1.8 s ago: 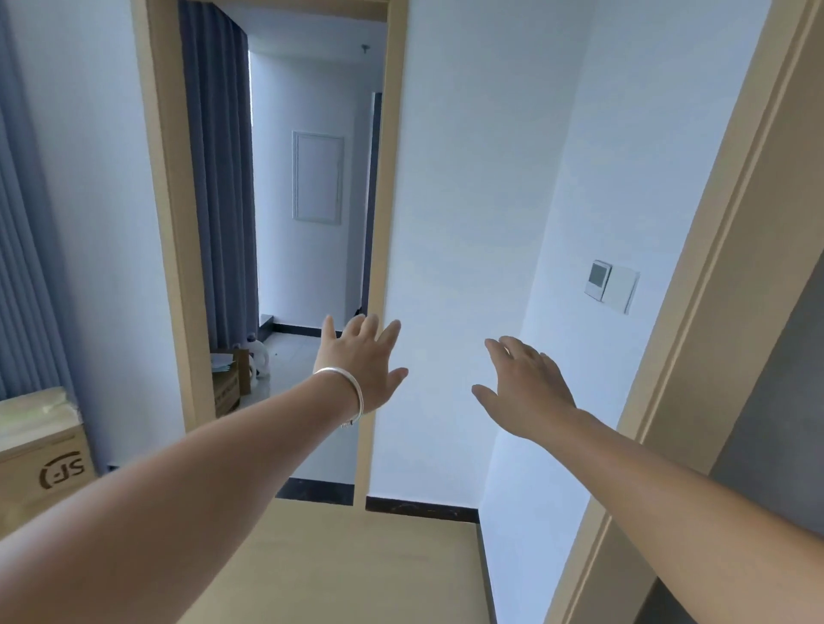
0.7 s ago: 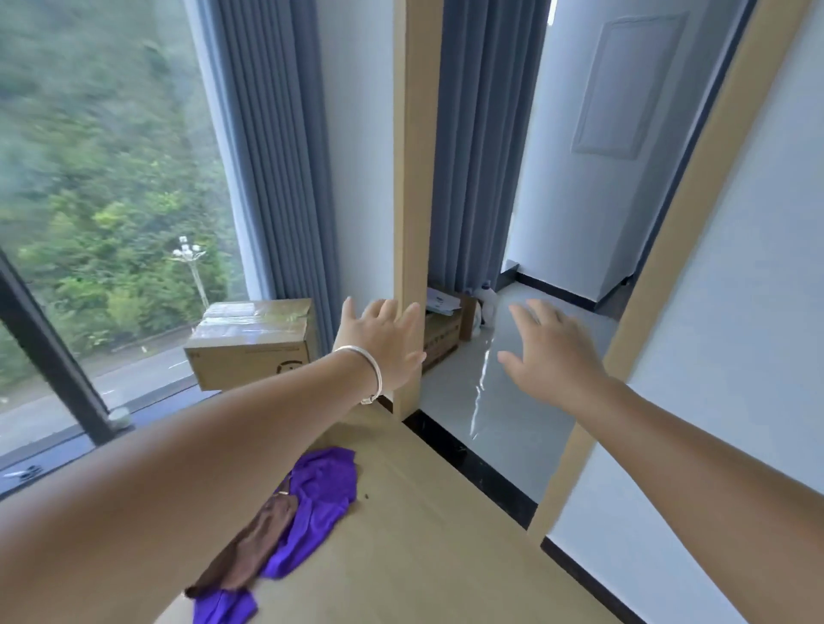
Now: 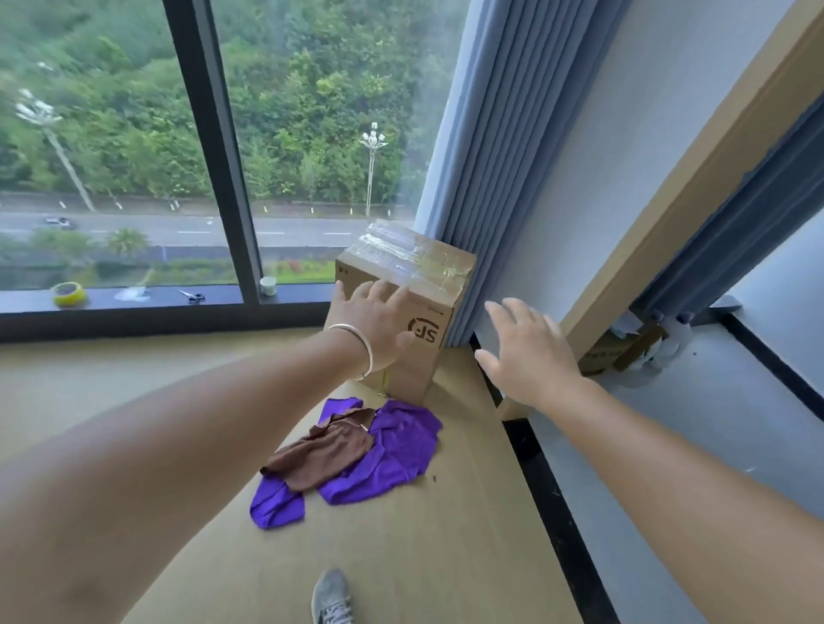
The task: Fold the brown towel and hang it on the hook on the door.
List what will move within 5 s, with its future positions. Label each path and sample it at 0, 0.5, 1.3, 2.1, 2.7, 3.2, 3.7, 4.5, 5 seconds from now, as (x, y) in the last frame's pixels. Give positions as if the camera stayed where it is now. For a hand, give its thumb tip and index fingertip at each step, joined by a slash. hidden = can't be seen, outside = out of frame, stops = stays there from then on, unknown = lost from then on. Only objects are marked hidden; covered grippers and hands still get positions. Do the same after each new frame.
brown towel: (324, 453) (324, 453) (324, 453) (315, 443) (292, 428) (203, 440) (55, 527) (273, 581) (266, 613)
left hand: (415, 326)/(405, 276) (314, 360)/(298, 336) (293, 450)/(278, 442) (306, 486)/(303, 475) (276, 444)/(267, 447) (165, 465)/(149, 472) outside outside outside
right hand: (477, 344)/(492, 295) (363, 354)/(364, 325) (335, 418)/(326, 403) (346, 451)/(337, 446) (320, 411)/(313, 413) (237, 395)/(227, 398) (64, 461)/(70, 454) (316, 508)/(313, 517) (217, 544)/(225, 541)

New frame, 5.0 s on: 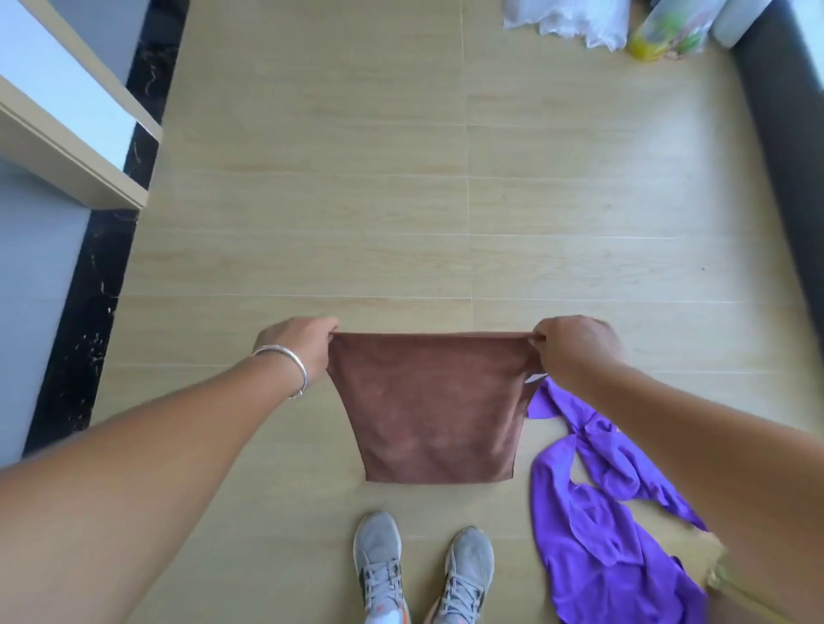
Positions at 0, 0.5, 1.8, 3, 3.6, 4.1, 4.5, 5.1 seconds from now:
brown towel: (434, 404) (417, 205) (422, 398) (420, 336) (422, 363) (436, 310) hidden hidden
left hand: (326, 330)/(325, 336) (240, 131)/(263, 112) (356, 344)/(358, 344) (381, 388)/(376, 362) (349, 364)/(355, 355) (189, 234)/(190, 260) unknown
right hand: (534, 330)/(535, 339) (604, 128)/(588, 137) (483, 347)/(487, 349) (451, 396)/(454, 367) (495, 371)/(490, 364) (710, 234)/(655, 241) unknown

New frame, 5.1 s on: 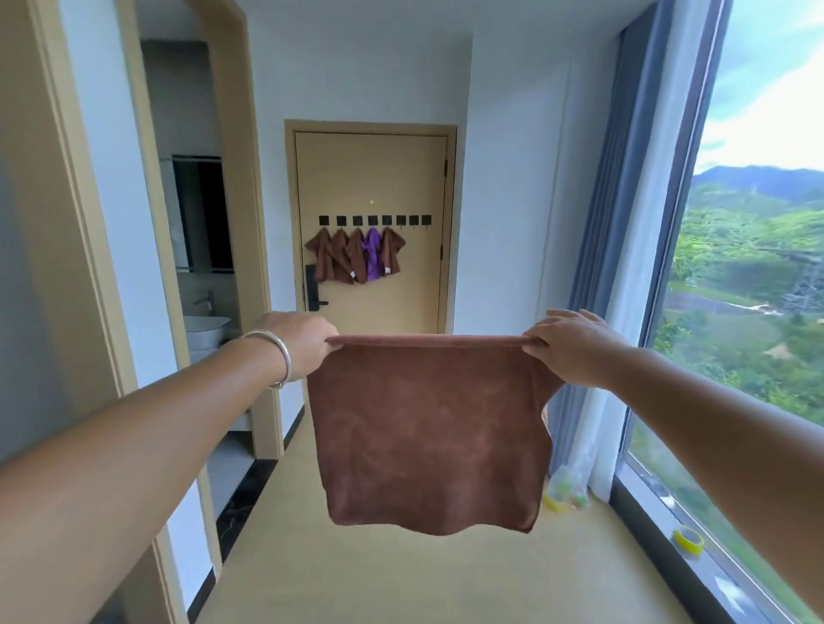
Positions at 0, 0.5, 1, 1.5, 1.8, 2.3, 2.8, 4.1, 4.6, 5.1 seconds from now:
brown towel: (431, 431) (384, 424) (371, 391) (395, 335) (399, 332) (380, 304) (375, 297) (390, 273) (392, 264) (400, 247)
left hand: (342, 331)/(322, 353) (290, 309)/(269, 333) (292, 299)/(277, 319) (337, 272)/(324, 288) (347, 277)/(337, 289) (340, 259)/(332, 269) (340, 261)/(333, 268) (368, 246)/(366, 252) (373, 241)/(372, 245) (384, 231)/(387, 233)
right hand: (524, 339)/(519, 343) (470, 314)/(467, 318) (441, 303)/(441, 309) (447, 274)/(447, 279) (443, 279)/(442, 285) (418, 262)/(420, 266) (407, 262)/(407, 267) (413, 248)/(414, 251) (414, 243)/(414, 245) (420, 227)/(416, 227)

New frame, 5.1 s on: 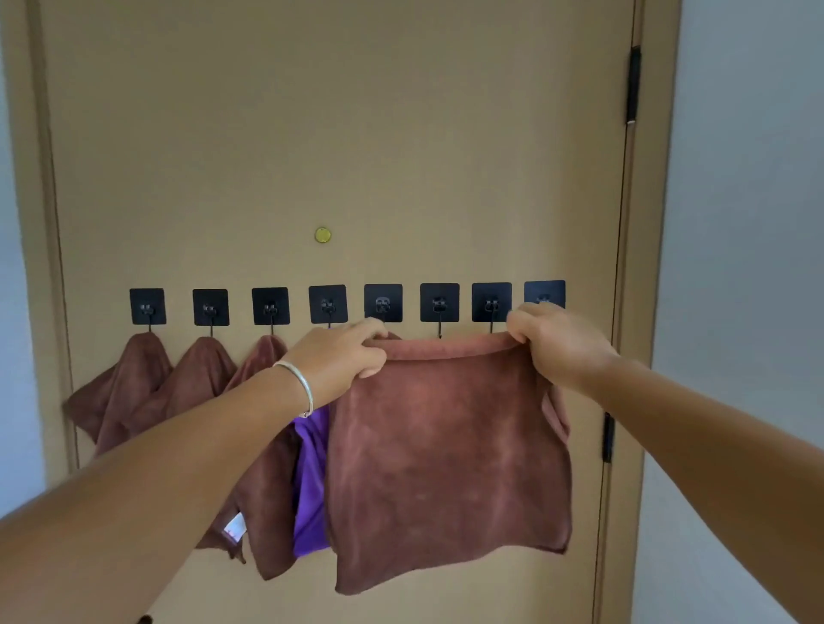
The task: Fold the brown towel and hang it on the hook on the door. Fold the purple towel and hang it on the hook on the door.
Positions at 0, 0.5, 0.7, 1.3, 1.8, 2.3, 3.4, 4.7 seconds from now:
brown towel: (448, 457) (429, 422) (430, 428) (453, 444) (448, 467) (448, 467) hidden hidden
left hand: (362, 363)/(376, 367) (391, 343)/(406, 323) (394, 345)/(407, 330) (421, 402)/(420, 396) (483, 361)/(490, 331) (560, 383)/(567, 328) unknown
right hand: (547, 342)/(527, 343) (474, 329)/(466, 313) (469, 337)/(463, 328) (466, 408)/(453, 387) (541, 390)/(535, 369) (634, 402)/(651, 359) unknown

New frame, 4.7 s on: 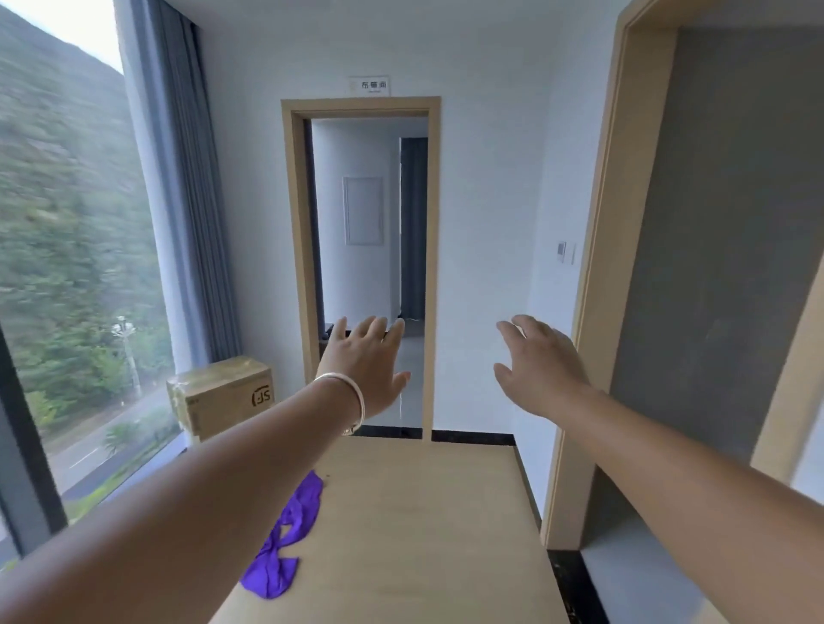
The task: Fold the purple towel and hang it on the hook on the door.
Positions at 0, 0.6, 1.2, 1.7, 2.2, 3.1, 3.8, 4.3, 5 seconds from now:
left hand: (412, 367)/(401, 313) (423, 309)/(416, 278) (468, 286)/(463, 264) (489, 285)/(484, 265) (476, 269)/(471, 253) (400, 274)/(391, 263) (324, 316)/(308, 307) (276, 368)/(257, 367) (282, 474)/(271, 490)
right hand: (498, 359)/(502, 321) (479, 305)/(483, 280) (508, 284)/(509, 267) (524, 282)/(524, 268) (502, 266)/(503, 254) (419, 270)/(413, 262) (339, 308)/(328, 300) (292, 355)/(277, 351) (270, 447)/(256, 455)

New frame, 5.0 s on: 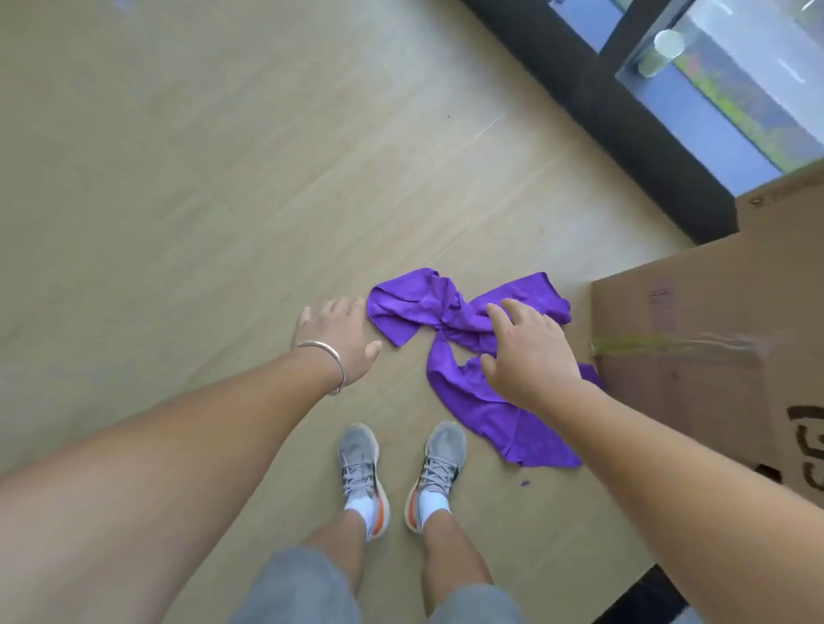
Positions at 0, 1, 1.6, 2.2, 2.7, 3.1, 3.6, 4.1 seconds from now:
purple towel: (453, 309) (439, 309) (405, 292) (166, 212) (124, 292) (143, 335) outside outside
left hand: (377, 335)/(357, 292) (397, 317)/(375, 302) (301, 308)/(311, 309) (40, 231)/(46, 204) (11, 343)/(27, 321) (39, 379)/(53, 366) outside outside
right hand: (484, 347)/(490, 303) (427, 277)/(418, 265) (418, 254)/(409, 255) (171, 167)/(197, 168) (162, 253)/(191, 249) (179, 292)/(149, 276) (7, 127)/(9, 134) (106, 229)/(93, 227)

